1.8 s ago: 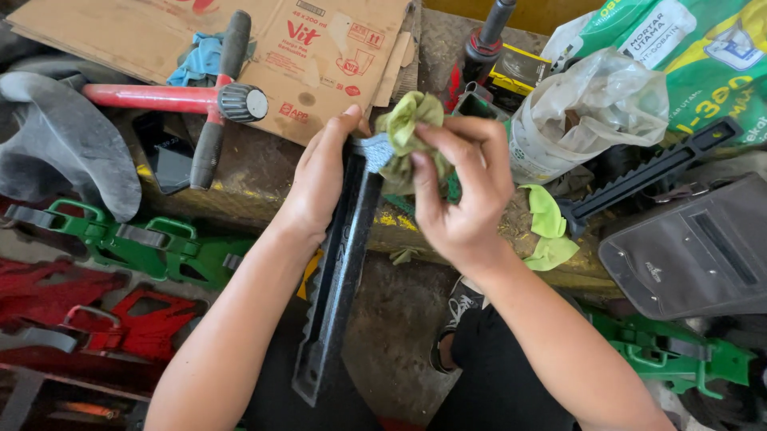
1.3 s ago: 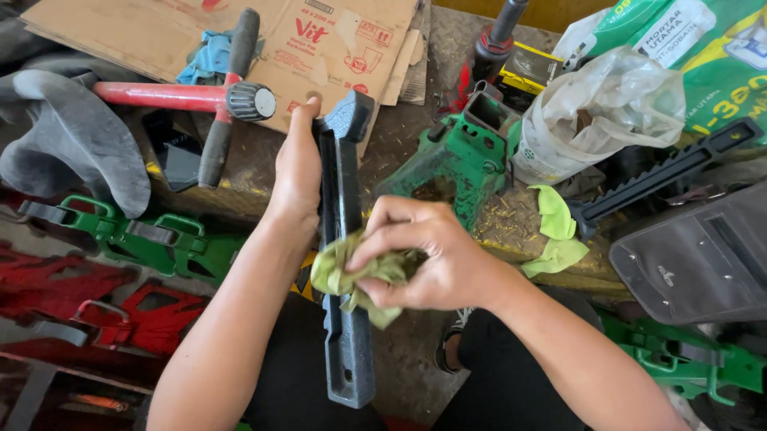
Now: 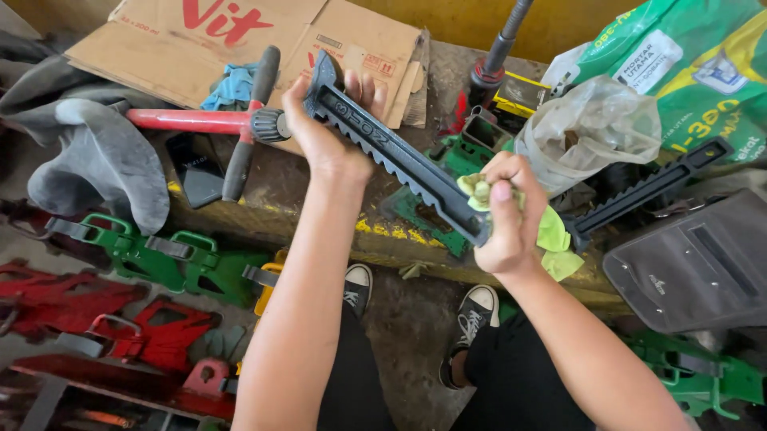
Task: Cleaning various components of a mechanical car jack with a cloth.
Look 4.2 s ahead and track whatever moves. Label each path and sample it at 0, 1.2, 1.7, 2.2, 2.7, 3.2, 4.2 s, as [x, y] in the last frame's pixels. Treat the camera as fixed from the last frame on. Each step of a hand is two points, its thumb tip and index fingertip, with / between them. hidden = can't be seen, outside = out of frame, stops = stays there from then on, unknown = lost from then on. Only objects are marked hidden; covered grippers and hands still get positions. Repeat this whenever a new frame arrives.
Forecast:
black toothed jack stand ratchet bar: [395, 156] [349, 140] [323, 142] [313, 145] [318, 149] [321, 152] [389, 154]
crumpled light green cloth: [485, 192] [515, 174] [488, 190] [435, 196] [528, 163] [436, 201] [422, 197]
left hand: [296, 75]/[337, 75] [195, 90]/[258, 76] [159, 107]/[221, 84] [145, 106]/[224, 81] [160, 101]/[231, 83] [188, 101]/[259, 91] [357, 90]/[386, 117]
right hand: [501, 188]/[493, 192] [512, 198]/[520, 173] [476, 203]/[493, 191] [429, 219]/[423, 182] [533, 170]/[552, 151] [446, 210]/[441, 187] [421, 208]/[425, 183]

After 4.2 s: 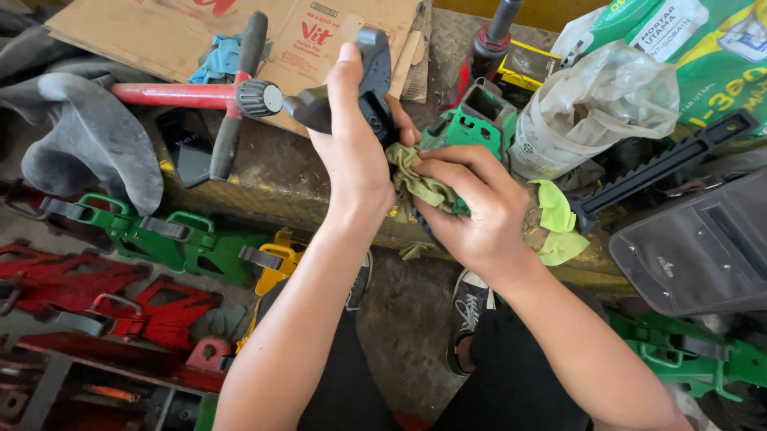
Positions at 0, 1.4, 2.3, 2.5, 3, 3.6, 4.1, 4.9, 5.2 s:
black toothed jack stand ratchet bar: [381, 129] [428, 127] [397, 156] [415, 169] [431, 191] [421, 184] [447, 174] [423, 159] [407, 173]
crumpled light green cloth: [418, 177] [440, 176] [452, 156] [472, 141] [486, 148] [481, 149] [487, 159] [503, 143] [458, 146]
left hand: [342, 55]/[377, 88] [418, 117]/[426, 119] [423, 134]/[438, 128] [450, 152]/[449, 149] [470, 183]/[464, 166] [451, 177]/[448, 161] [439, 154]/[451, 128] [408, 129]/[421, 120] [483, 188]/[429, 131]
right hand: [418, 189]/[421, 162] [441, 188]/[453, 166] [446, 177]/[462, 159] [469, 160]/[471, 140] [502, 139]/[481, 149] [498, 126]/[462, 157] [508, 127]/[448, 184] [473, 149]/[494, 128] [463, 176]/[449, 123]

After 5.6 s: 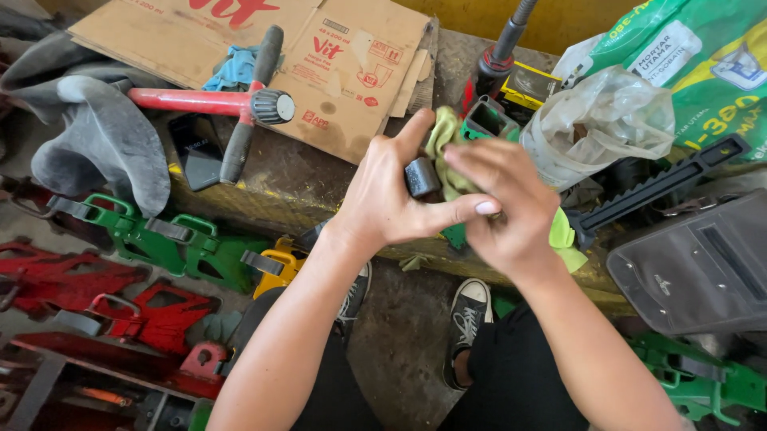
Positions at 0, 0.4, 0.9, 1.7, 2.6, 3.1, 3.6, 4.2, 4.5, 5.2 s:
black toothed jack stand ratchet bar: [421, 178] [417, 178] [413, 183] [316, 234] [402, 156] [415, 150] [430, 129] [357, 117] [381, 119] [323, 130]
crumpled light green cloth: [451, 156] [452, 168] [429, 169] [425, 179] [493, 143] [482, 124] [496, 94] [451, 108] [429, 129] [395, 156]
left hand: [490, 210]/[442, 140] [486, 207]/[445, 143] [474, 206]/[447, 122] [451, 192]/[457, 125] [395, 182]/[415, 63] [404, 98]/[455, 60] [458, 78]/[475, 60] [296, 32]/[349, 21] [362, 62]/[397, 53] [182, 86]/[230, 54]
right hand: [457, 182]/[453, 152] [458, 188]/[463, 153] [441, 200]/[443, 173] [445, 201]/[442, 175] [499, 164]/[515, 153] [468, 165]/[482, 122] [494, 120]/[501, 92] [454, 106]/[452, 96] [411, 121]/[418, 92] [403, 160]/[395, 139]

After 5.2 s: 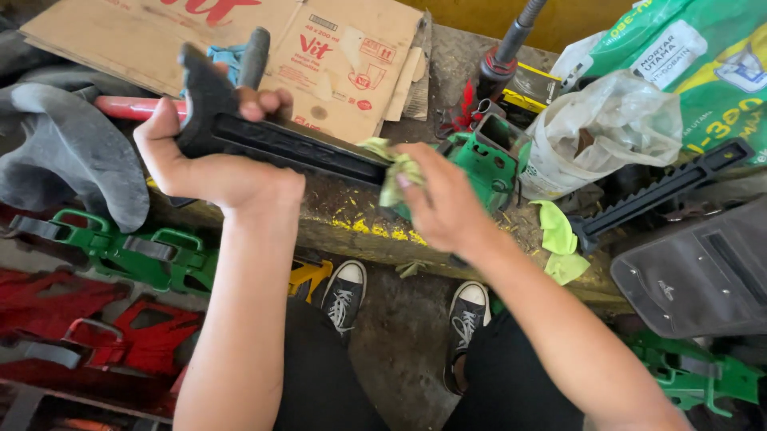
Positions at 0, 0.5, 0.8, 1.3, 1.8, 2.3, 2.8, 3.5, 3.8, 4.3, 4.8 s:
black toothed jack stand ratchet bar: [318, 152] [346, 154] [319, 161] [344, 163] [338, 157] [328, 149] [331, 152] [324, 150] [339, 154] stops
crumpled light green cloth: [395, 174] [506, 186] [477, 190] [483, 221] [474, 204] [438, 200] [460, 196] [451, 217] [434, 202] [422, 218] [419, 219]
left hand: [157, 110]/[211, 71] [91, 139]/[249, 55] [213, 117]/[307, 86] [252, 103]/[300, 120] [244, 93]/[292, 124] [241, 93]/[291, 119] [244, 91]/[288, 121] [238, 93]/[284, 119] [266, 90]/[308, 122] [273, 91]/[307, 114] [289, 92]/[318, 111]
right hand: [404, 178]/[395, 155] [532, 160]/[493, 163] [489, 183]/[454, 207] [496, 238]/[485, 203] [459, 217]/[469, 207] [431, 223]/[439, 183] [450, 216]/[446, 177] [447, 236]/[445, 204] [426, 221]/[430, 185] [402, 232]/[405, 208] [398, 229]/[401, 203]

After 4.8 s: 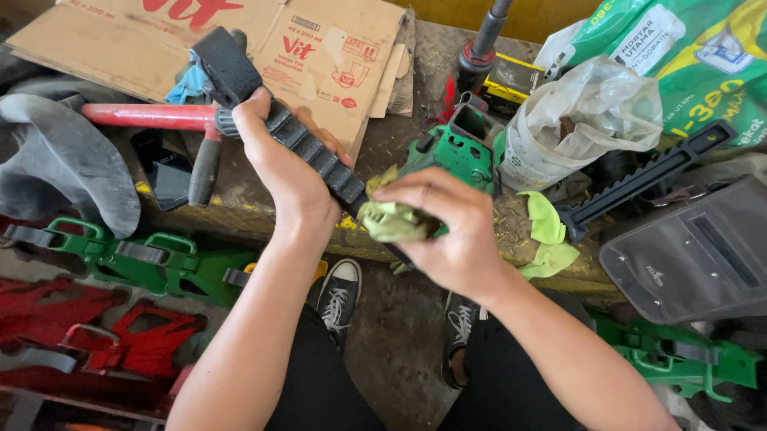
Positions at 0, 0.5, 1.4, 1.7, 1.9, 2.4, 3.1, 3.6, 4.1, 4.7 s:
black toothed jack stand ratchet bar: [312, 151] [325, 151] [377, 175] [380, 173] [362, 172] [391, 181] [376, 197] [307, 184] [315, 144] [328, 121]
crumpled light green cloth: [393, 215] [397, 203] [421, 184] [417, 205] [400, 180] [430, 184] [481, 135] [485, 139] [474, 143] [460, 147]
left hand: [254, 96]/[286, 113] [276, 100]/[310, 111] [336, 135]/[376, 140] [350, 138]/[394, 127] [321, 140]/[361, 151] [400, 132]/[407, 151] [429, 135]/[423, 151] [332, 118]/[291, 107] [323, 93]/[262, 81] [345, 105]/[280, 83]
right hand: [373, 227]/[373, 200] [382, 208]/[393, 185] [416, 191]/[423, 167] [415, 222]/[402, 190] [393, 214]/[383, 196] [416, 195]/[427, 188] [471, 148]/[490, 152] [499, 134]/[519, 140] [480, 143]/[498, 149] [471, 146]/[490, 147]

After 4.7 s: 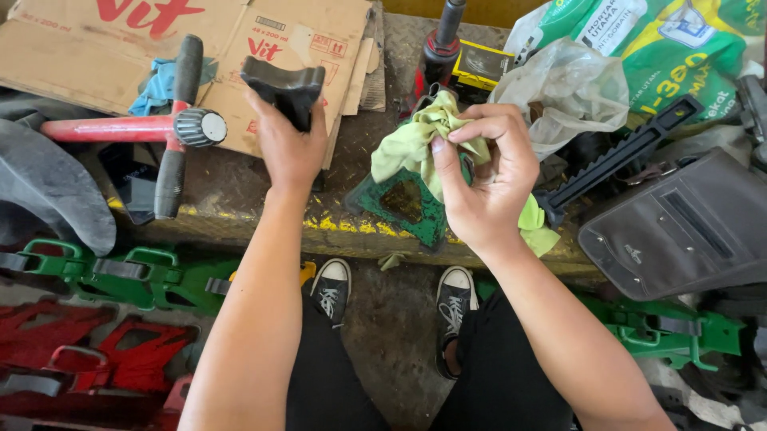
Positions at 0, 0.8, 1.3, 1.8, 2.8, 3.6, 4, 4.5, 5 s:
black toothed jack stand ratchet bar: [297, 120] [301, 183] [297, 190] stops
crumpled light green cloth: [425, 140] [472, 120] [443, 122] [435, 118] [419, 96] [471, 117] [477, 114] [411, 111] [403, 120]
left hand: [317, 102]/[248, 84] [320, 153]/[282, 142] [307, 156]/[267, 146] [391, 105]/[373, 102] [390, 130]/[377, 89] [392, 131]/[391, 90] [392, 130]/[393, 97] [397, 77]/[403, 88] [402, 98]/[408, 105]
right hand: [437, 139]/[455, 139] [498, 105]/[501, 95] [417, 140]/[443, 100] [413, 139]/[429, 108] [411, 103]/[396, 93] [455, 137]/[437, 114] [473, 123]/[477, 110] [414, 123]/[424, 38] [416, 135]/[397, 49]

